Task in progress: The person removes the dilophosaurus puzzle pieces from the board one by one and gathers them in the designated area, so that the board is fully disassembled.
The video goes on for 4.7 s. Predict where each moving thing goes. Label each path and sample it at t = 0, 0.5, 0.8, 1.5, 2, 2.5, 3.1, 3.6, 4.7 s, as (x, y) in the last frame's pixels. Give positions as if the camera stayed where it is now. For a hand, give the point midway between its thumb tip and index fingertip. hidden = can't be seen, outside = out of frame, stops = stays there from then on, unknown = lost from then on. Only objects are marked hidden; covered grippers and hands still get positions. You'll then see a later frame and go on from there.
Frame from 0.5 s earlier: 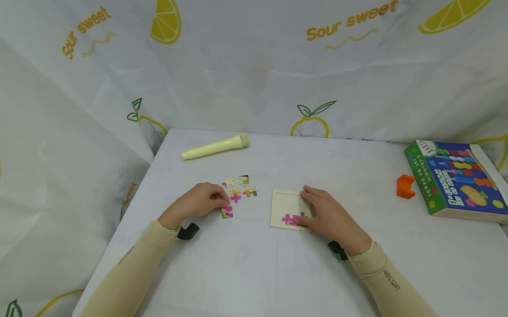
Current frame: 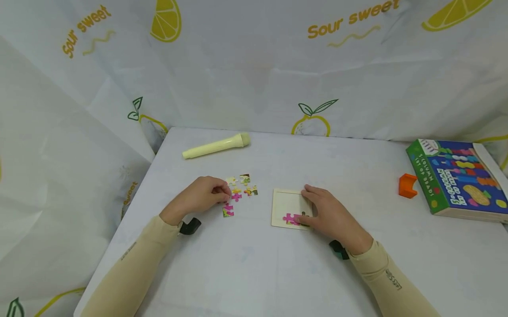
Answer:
mostly pink edge puzzle piece: (291, 218) (291, 218) (291, 218) (297, 220) (296, 219) (297, 219) (291, 217) (252, 205) (245, 208)
left hand: (235, 200) (275, 206) (293, 215) (298, 222) (297, 220) (298, 218) (295, 214) (256, 202) (263, 199)

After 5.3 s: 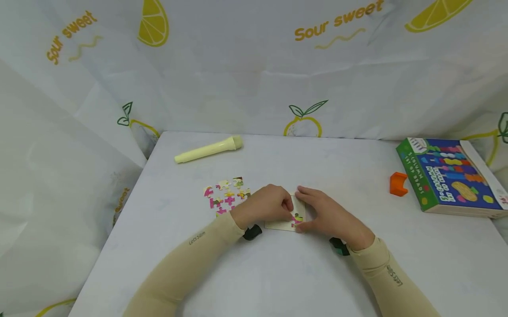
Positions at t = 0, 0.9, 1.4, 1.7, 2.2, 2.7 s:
green, yellow and pink puzzle piece: (297, 219) (298, 219) (298, 221) (298, 221) (298, 220) (263, 205)
left hand: (296, 217) (305, 221) (305, 219) (304, 216) (302, 214) (269, 199)

